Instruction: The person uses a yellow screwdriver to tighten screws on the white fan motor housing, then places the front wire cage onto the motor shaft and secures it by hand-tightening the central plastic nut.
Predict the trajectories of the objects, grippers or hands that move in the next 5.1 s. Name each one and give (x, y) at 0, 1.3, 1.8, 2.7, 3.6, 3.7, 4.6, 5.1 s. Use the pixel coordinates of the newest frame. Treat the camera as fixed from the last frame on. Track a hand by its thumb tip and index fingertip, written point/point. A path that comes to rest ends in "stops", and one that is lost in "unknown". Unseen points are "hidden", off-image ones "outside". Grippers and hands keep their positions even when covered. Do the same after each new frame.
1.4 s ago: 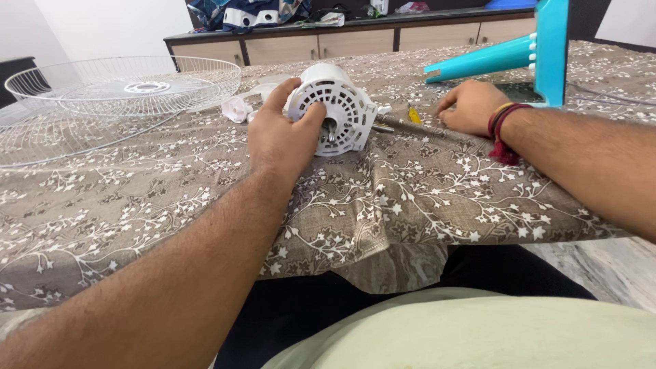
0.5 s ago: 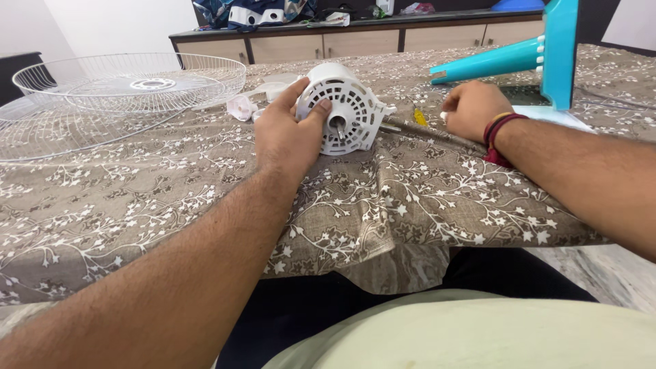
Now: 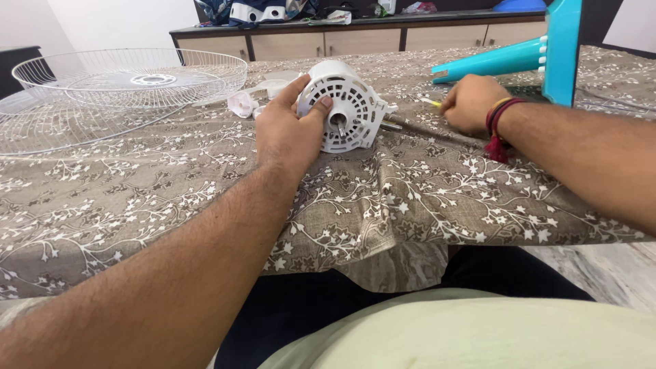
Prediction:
white fan motor housing: (340, 107) (341, 106) (346, 103) (349, 103) (347, 101) (353, 100) (383, 61) (374, 88)
white wire fan cage with open hub: (136, 78) (136, 78) (136, 78) (128, 79) (160, 12) (190, 19) (180, 52) (235, 30)
yellow screwdriver: (436, 104) hidden (469, 102) stops
left hand: (328, 103)/(306, 79) (328, 103)/(304, 81) (327, 95)/(311, 74) (144, 131)/(132, 117) (169, 78)/(127, 64) (190, 89)/(149, 74) (183, 114)/(148, 105) (210, 106)/(174, 82)
right hand: (451, 115)/(443, 112) (414, 89)/(414, 92) (363, 131)/(382, 106) (366, 120)/(367, 80) (366, 121)/(372, 69) (366, 117)/(374, 67) (395, 76)/(393, 55) (388, 94)/(403, 63)

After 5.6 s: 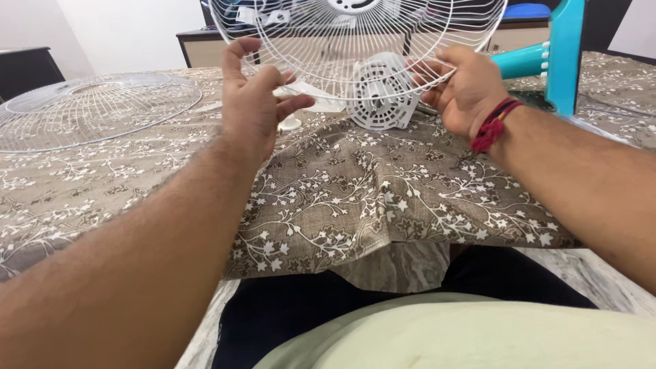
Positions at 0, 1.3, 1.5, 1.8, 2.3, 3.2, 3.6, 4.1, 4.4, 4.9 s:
white fan motor housing: (384, 92) (385, 86) (379, 71) (374, 66) (366, 66) (345, 80) (348, 83) stops
white wire fan cage with open hub: (357, 26) (400, 21) (399, 11) (374, 2) outside outside outside outside (348, 10) (350, 13)
left hand: (280, 82)/(253, 39) (375, 98)/(382, 98) (361, 70)/(366, 61) (330, 34)/(336, 27) (347, 6)/(334, 11) outside/(341, 5) (353, 23)/(337, 45) (350, 59)/(304, 45) (346, 67)/(317, 58) (347, 77)/(314, 61)
right hand: (448, 46)/(437, 52) (468, 63)/(450, 65) (463, 67)/(441, 68) (448, 70)/(424, 69) (444, 69)/(409, 73) outside outside outside/(451, 1) outside/(454, 30) outside/(459, 25)

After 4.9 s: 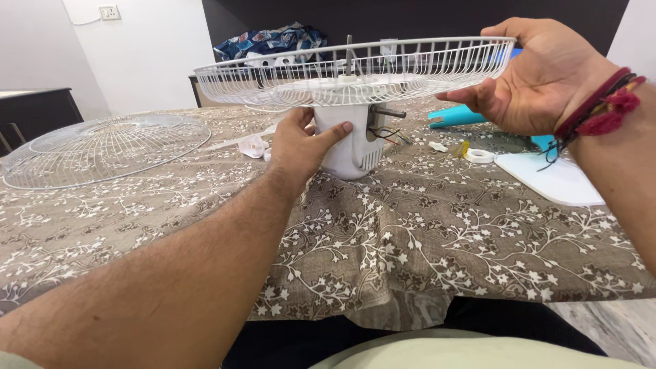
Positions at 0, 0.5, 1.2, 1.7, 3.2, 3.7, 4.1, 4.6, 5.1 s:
left hand: (348, 128)/(319, 112) (354, 128)/(320, 111) (354, 128)/(317, 120) (360, 116)/(325, 114) (353, 118)/(323, 122) (361, 117)/(333, 117) (379, 125)/(349, 126) (370, 133)/(344, 120) (374, 135)/(354, 133)
right hand: (490, 35)/(451, 81) (485, 28)/(440, 76) (486, 24)/(439, 81) (483, 28)/(475, 45) (495, 48)/(491, 71) (493, 54)/(482, 70) (482, 51)/(464, 63) (479, 61)/(462, 79) (474, 60)/(474, 71)

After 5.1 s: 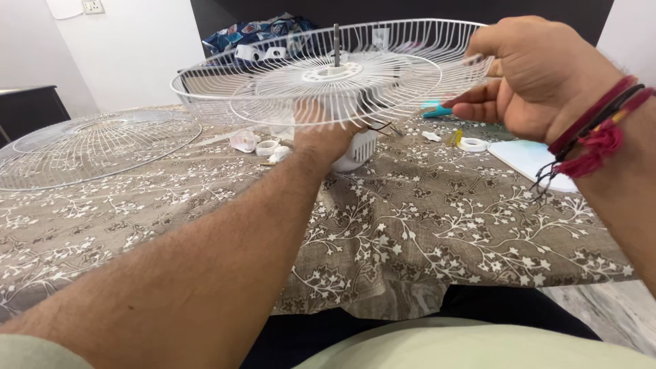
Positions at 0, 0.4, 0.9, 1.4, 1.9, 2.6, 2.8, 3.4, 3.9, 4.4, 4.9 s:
white wire fan cage with open hub: (334, 73) (343, 72) (338, 77) (337, 75) (340, 62) (346, 70) (345, 57) (353, 63) stops
left hand: (367, 126)/(347, 123) (365, 122)/(334, 116) (368, 119)/(330, 106) (369, 126)/(332, 114) (368, 123)/(335, 111) (368, 124)/(342, 122) (365, 123)/(331, 111) (368, 124)/(342, 124) (368, 124)/(344, 126) (368, 122)/(333, 113) (375, 122)/(324, 93)
right hand: (466, 45)/(467, 56) (494, 27)/(497, 26) (482, 67)/(480, 57) (480, 56)/(476, 38) (493, 47)/(476, 57) (491, 28)/(481, 28) (498, 38)/(492, 31) (510, 25)/(504, 23) (508, 26)/(509, 23) (510, 26)/(513, 23) (518, 29)/(517, 36)

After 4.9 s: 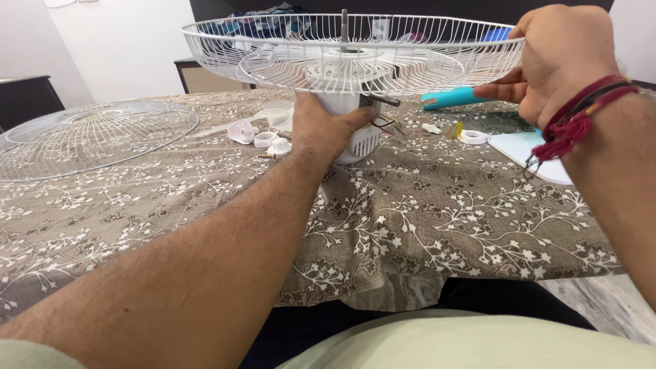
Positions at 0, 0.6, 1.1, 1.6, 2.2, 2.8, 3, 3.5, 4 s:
white wire fan cage with open hub: (348, 53) (339, 53) (340, 59) stops
left hand: (374, 113)/(322, 83) (371, 110)/(337, 115) (374, 110)/(323, 90) (372, 107)/(328, 105) (374, 111)/(325, 93) (370, 109)/(330, 105) (365, 126)/(340, 87) (369, 111)/(314, 90) (361, 110)/(340, 118)
right hand: (522, 17)/(520, 24) (458, 52)/(475, 45) (446, 56)/(466, 66) (403, 85)/(431, 89) (410, 61)/(444, 66) (406, 86)/(436, 106) (396, 95)/(425, 113) (375, 107)/(412, 123) (443, 66)/(471, 77)

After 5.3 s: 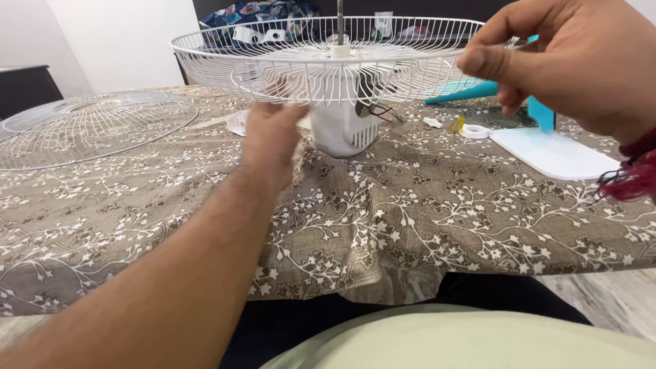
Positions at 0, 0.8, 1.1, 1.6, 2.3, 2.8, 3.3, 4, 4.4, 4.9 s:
small white plastic knob: (433, 122) (433, 122) (433, 122) (433, 122) (433, 122) (433, 122) (433, 122) (428, 118) (423, 137) (423, 146)
left hand: (306, 105)/(284, 103) (186, 33)/(189, 77) (173, 21)/(188, 74) (166, 16)/(186, 62) (175, 0)/(161, 47) (148, 82)/(183, 96) (273, 155)/(262, 138) (268, 157)/(266, 156) stops
right hand: (468, 56)/(475, 61) (492, 23)/(486, 41) (498, 20)/(489, 44) (505, 25)/(474, 44) (514, 4)/(500, 32) (505, 59)/(480, 82) (447, 134)/(444, 134) (421, 125)/(413, 108) (417, 148)/(411, 146) (440, 140)/(436, 131)

